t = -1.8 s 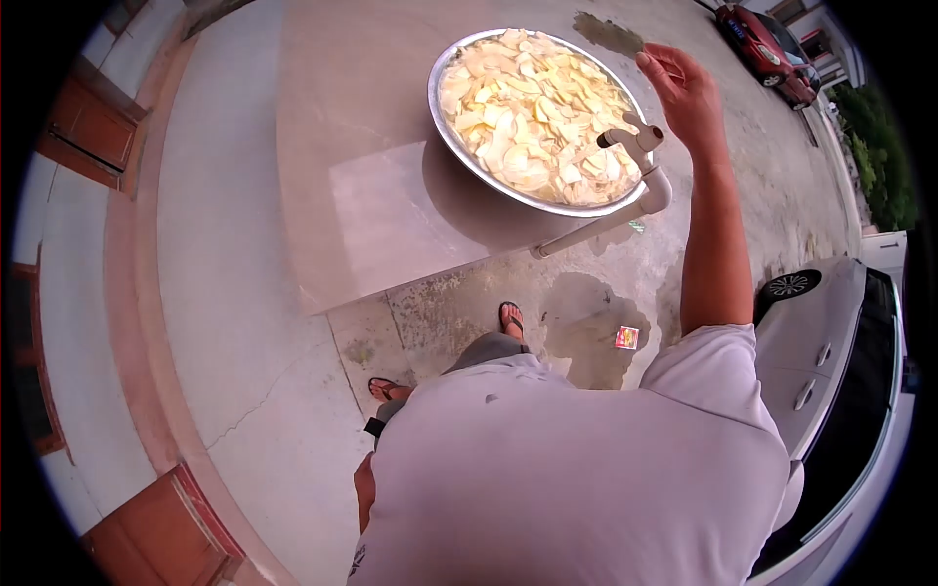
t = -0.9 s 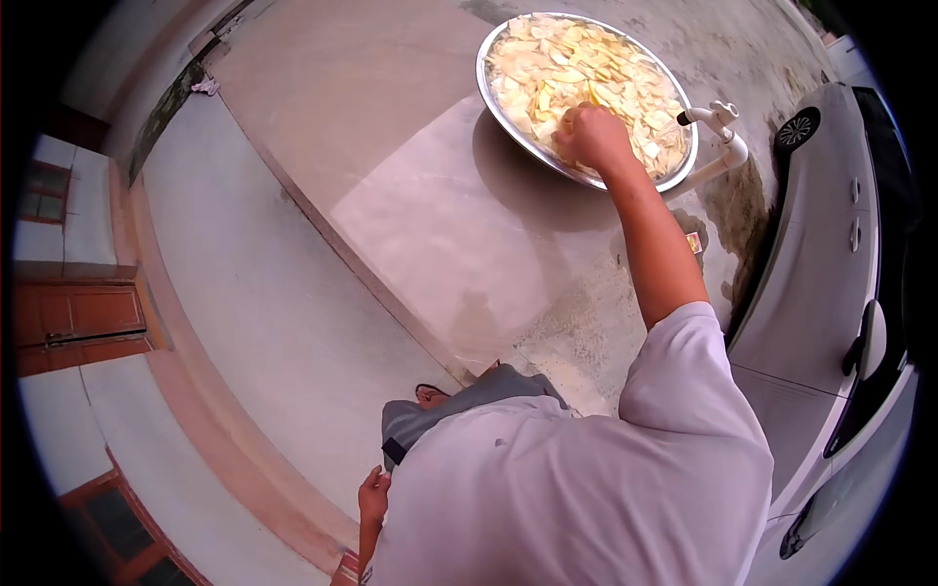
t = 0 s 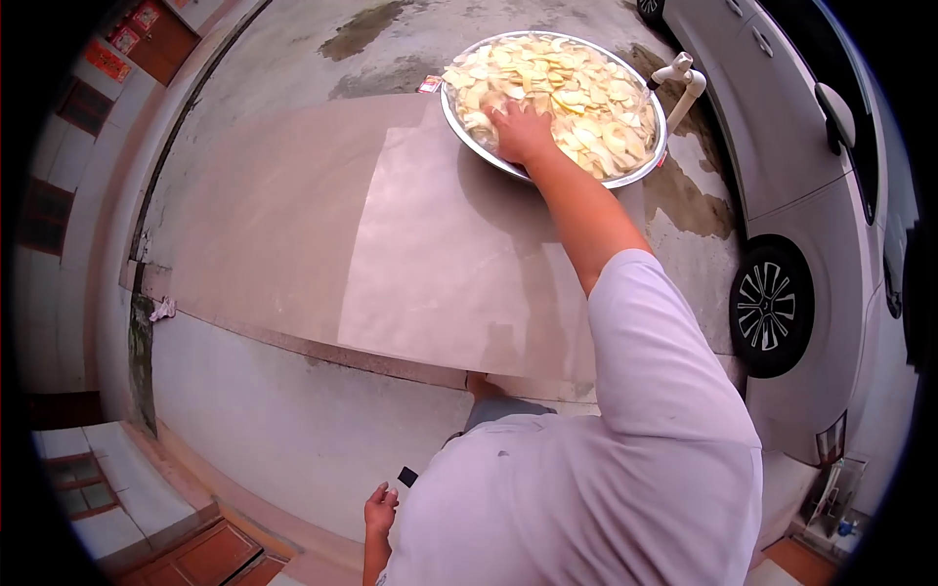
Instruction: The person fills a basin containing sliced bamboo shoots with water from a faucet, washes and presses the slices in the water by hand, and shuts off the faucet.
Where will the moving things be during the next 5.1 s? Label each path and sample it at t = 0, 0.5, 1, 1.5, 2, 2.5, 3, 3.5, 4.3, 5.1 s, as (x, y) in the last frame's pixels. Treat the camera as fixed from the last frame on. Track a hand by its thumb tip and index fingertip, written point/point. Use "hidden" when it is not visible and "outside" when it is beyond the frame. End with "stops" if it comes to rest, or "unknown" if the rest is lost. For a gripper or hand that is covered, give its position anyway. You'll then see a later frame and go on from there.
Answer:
left hand: (396, 490)/(389, 483) (346, 435)/(342, 428) (315, 374)/(313, 367) (310, 388)/(309, 381) (314, 389)/(311, 382) (309, 380)/(309, 375) (310, 371)/(309, 366) (315, 380)/(313, 375) (321, 393)/(319, 388) (310, 380)/(308, 376)
right hand: (501, 140)/(487, 109) (526, 91)/(538, 92) (519, 155)/(527, 118) (501, 93)/(501, 77) (461, 85)/(469, 79) (518, 82)/(522, 77) (481, 108)/(487, 97) (499, 127)/(513, 102) (482, 70)/(496, 67) (486, 79)/(492, 76)

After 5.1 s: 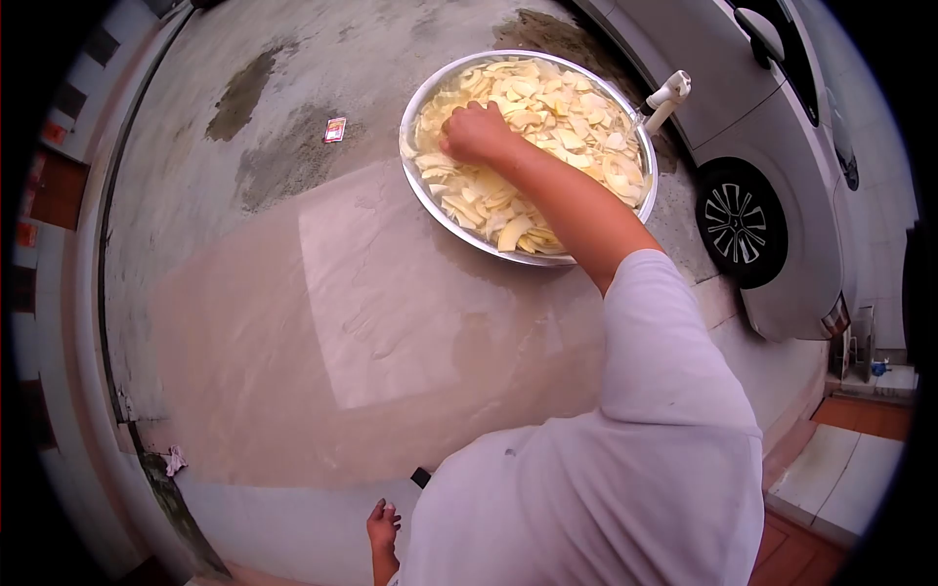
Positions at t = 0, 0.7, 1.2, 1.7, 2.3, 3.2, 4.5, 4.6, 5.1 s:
sliced bamboo shoots: (533, 146) (529, 148) (538, 147) (541, 148) (551, 158) (544, 155) (525, 150) (524, 152) (537, 151)
left hand: (392, 505)/(384, 499) (397, 508)/(388, 502) (399, 507)/(389, 500) (393, 505)/(384, 498) (401, 509)/(392, 499) (402, 517)/(391, 509) (406, 517)/(395, 512) (400, 518)/(389, 513) (413, 511)/(401, 504)
right hand: (448, 142)/(451, 134) (436, 106)/(439, 95) (444, 114)/(444, 107) (460, 147)/(469, 127) (500, 199)/(505, 177) (516, 146)/(526, 123) (462, 82)/(479, 66) (464, 89)/(483, 79) (434, 151)/(433, 142)

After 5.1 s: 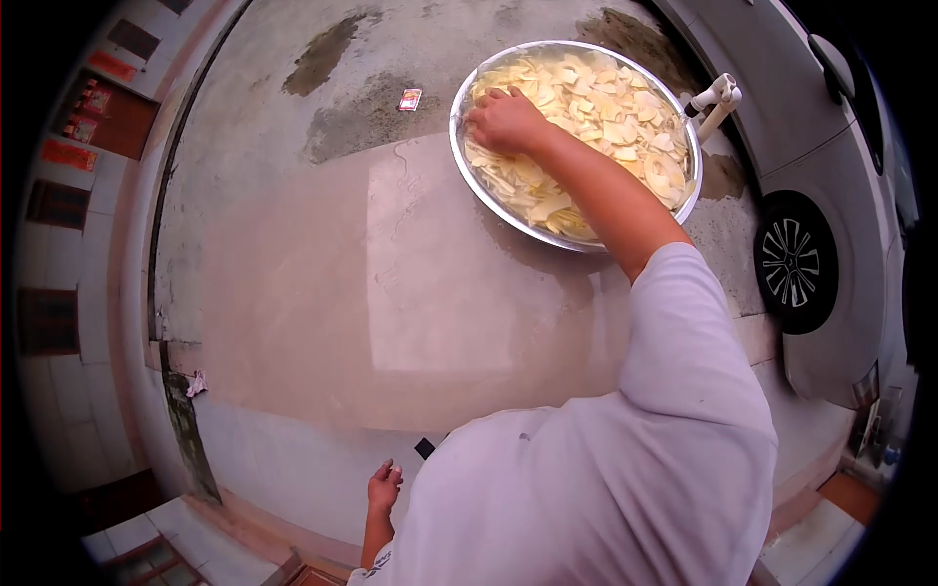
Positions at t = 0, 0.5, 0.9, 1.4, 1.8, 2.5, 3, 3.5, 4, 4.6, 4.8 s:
left hand: (399, 467)/(392, 459) (404, 477)/(399, 467) (405, 477)/(401, 468) (420, 471)/(413, 463) (409, 474)/(402, 465) (410, 467)/(405, 459) (409, 461)/(402, 451) (411, 468)/(406, 460) (409, 462)/(405, 454) (414, 466)/(406, 455) (416, 466)/(410, 455)
right hand: (479, 126)/(481, 118) (564, 212)/(563, 183) (643, 185)/(658, 178) (643, 129)/(659, 121) (618, 95)/(634, 89) (620, 119)/(626, 100) (667, 118)/(661, 126) (729, 89)/(730, 90) (731, 104)/(738, 104) (671, 109)/(672, 109) (666, 104)/(664, 108)

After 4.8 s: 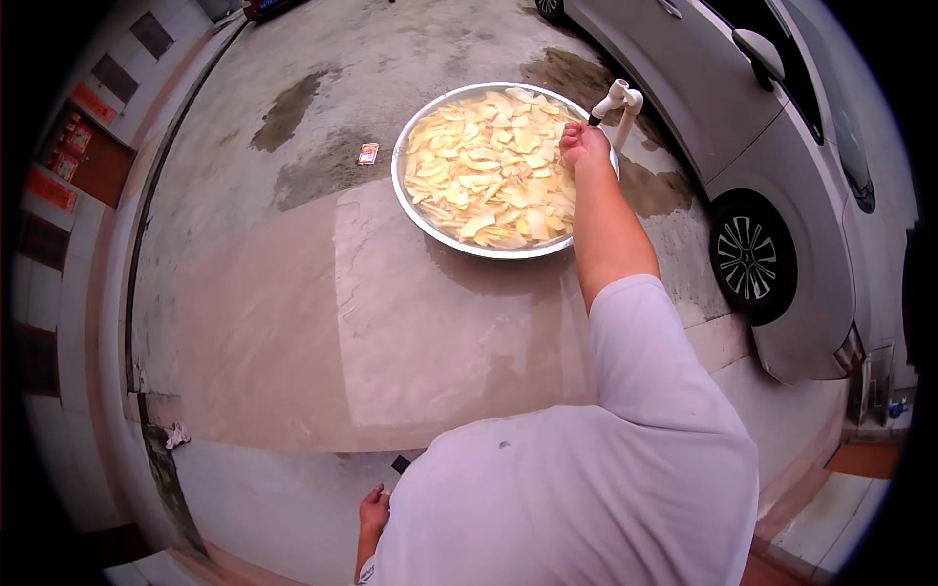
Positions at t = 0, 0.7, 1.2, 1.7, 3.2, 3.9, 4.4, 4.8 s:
right hand: (579, 122)/(577, 125) (580, 120)/(581, 122) (586, 133)/(581, 129) (578, 136)/(575, 135) (634, 100)/(608, 76) (631, 113)/(611, 78) (625, 107)/(615, 83) (624, 107)/(612, 80)

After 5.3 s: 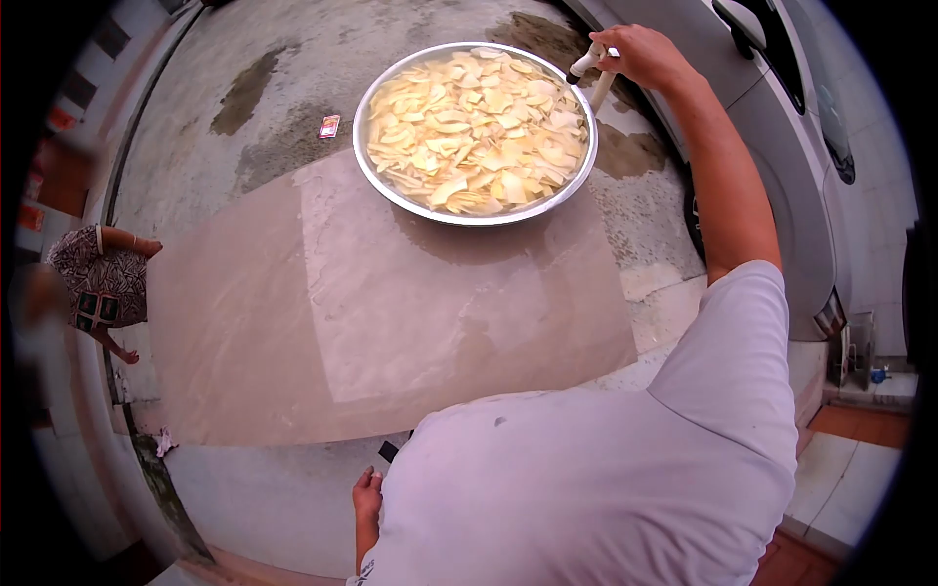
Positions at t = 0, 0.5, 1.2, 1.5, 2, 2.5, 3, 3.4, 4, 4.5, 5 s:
left hand: (375, 472)/(373, 465) (376, 470)/(373, 464) (378, 472)/(374, 465) (380, 474)/(372, 465) (374, 474)/(366, 466) (379, 479)/(372, 471) (380, 481)/(370, 473) (390, 500)/(382, 492) (410, 519)/(404, 510) (473, 551)/(466, 543) (498, 557)/(490, 550)
right hand: (606, 62)/(594, 38) (608, 63)/(595, 38) (607, 62)/(595, 40) (608, 58)/(597, 32) (441, 215)/(445, 202) (436, 208)/(445, 209) (461, 190)/(471, 193) (498, 199)/(502, 198) (483, 238)/(485, 226) (550, 261)/(553, 244) (564, 279)/(562, 254)

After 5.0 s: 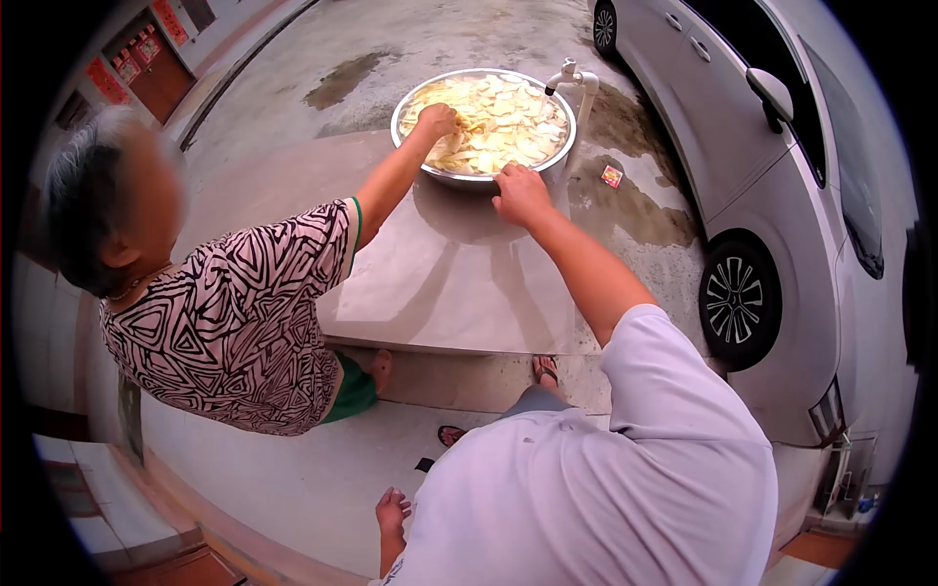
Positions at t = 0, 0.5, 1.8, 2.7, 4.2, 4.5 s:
left hand: (397, 490)/(394, 486) (502, 442)/(488, 438) (496, 465)/(482, 466) (504, 482)/(493, 481) (483, 445)/(469, 445) (496, 472)/(486, 471)
right hand: (497, 200)/(499, 185) (517, 173)/(516, 160) (499, 153)/(498, 145) (472, 170)/(468, 164) (482, 163)/(489, 141) (484, 153)/(486, 141)

